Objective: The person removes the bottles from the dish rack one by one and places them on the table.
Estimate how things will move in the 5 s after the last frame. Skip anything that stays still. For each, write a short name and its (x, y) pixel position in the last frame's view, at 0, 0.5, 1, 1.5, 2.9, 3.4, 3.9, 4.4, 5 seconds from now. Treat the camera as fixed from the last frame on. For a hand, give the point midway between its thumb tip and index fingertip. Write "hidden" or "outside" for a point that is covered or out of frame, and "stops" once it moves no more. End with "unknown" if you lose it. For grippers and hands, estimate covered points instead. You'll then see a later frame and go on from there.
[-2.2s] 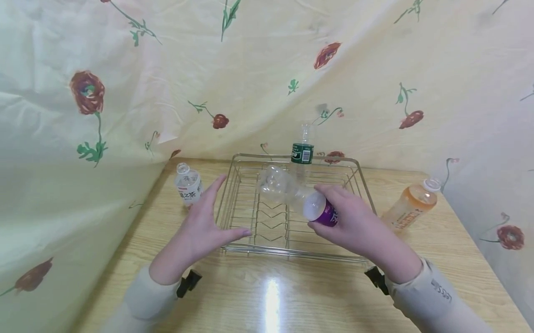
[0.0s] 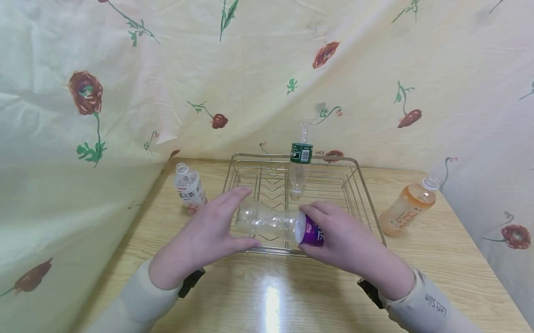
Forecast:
clear plastic bottle with purple label: (295, 227) (292, 231) (289, 234) (285, 235) (280, 233) (275, 228) (271, 222) (265, 218) (255, 212)
left hand: (265, 216) (269, 221) (274, 230) (276, 239) (270, 236) (263, 232) (258, 228) (252, 226) (243, 222)
right hand: (308, 229) (304, 231) (300, 234) (296, 235) (292, 234) (299, 221) (312, 213) (328, 204) (338, 203)

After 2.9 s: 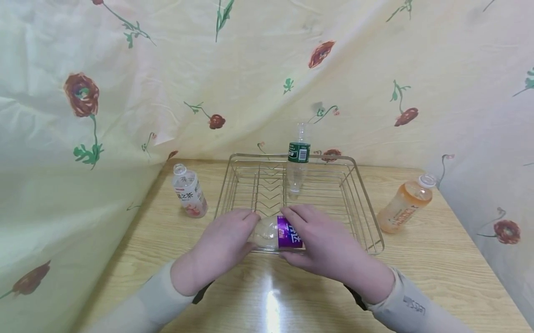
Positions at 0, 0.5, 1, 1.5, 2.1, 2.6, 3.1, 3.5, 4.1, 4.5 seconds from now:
clear plastic bottle with purple label: (278, 232) (273, 227) (268, 222) (262, 218) (252, 212) (244, 207) (233, 203) (222, 200) (197, 200) (191, 204)
left hand: (268, 235) (260, 231) (255, 228) (250, 226) (241, 222) (234, 221) (226, 219) (220, 216) (208, 214) (203, 217)
right hand: (289, 233) (296, 220) (309, 212) (324, 203) (335, 202) (343, 205) (355, 213) (362, 218) (369, 221) (376, 225)

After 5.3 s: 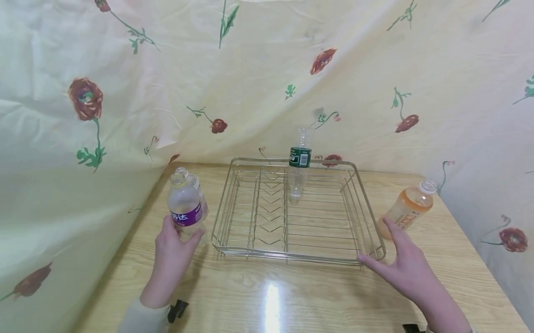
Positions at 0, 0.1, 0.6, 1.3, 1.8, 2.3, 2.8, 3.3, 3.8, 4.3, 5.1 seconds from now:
left hand: (201, 224) (201, 224) (200, 225) (201, 226) (200, 228) (200, 228) (199, 225) (187, 216) (164, 215) (154, 220) (213, 200)

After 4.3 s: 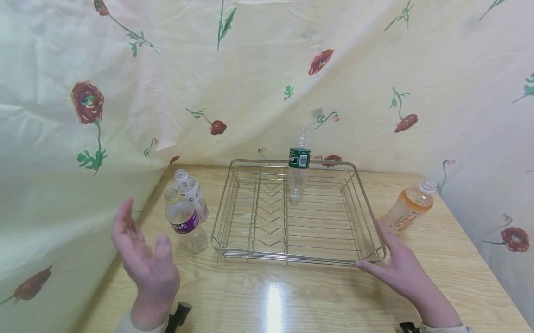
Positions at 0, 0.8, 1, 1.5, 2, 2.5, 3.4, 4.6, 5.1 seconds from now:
left hand: (153, 221) (211, 201) (230, 197) (255, 183) (264, 178) (277, 173) (296, 173) (301, 170) (302, 170)

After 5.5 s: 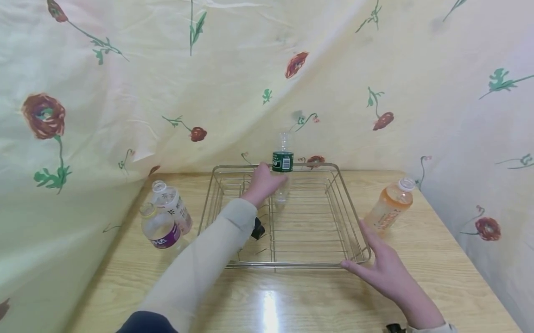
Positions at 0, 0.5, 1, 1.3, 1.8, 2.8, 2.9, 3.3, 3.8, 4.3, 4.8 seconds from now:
left hand: (286, 171) (291, 172) (292, 173) (292, 174) (294, 174) (296, 172) (297, 173) (295, 173) (294, 172) (294, 175) (295, 178)

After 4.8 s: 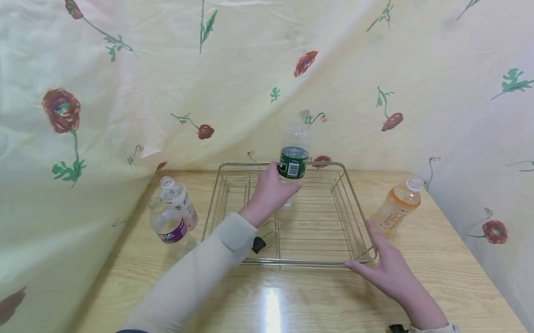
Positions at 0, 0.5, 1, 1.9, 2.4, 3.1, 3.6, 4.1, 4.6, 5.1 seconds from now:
clear plastic bottle with green label: (293, 164) (292, 164) (291, 166) (285, 172) (283, 175) (280, 183) (280, 190) (281, 193) (282, 197) (284, 201)
left hand: (302, 177) (299, 175) (298, 177) (290, 184) (285, 186) (278, 195) (278, 200) (277, 204) (278, 207) (279, 210)

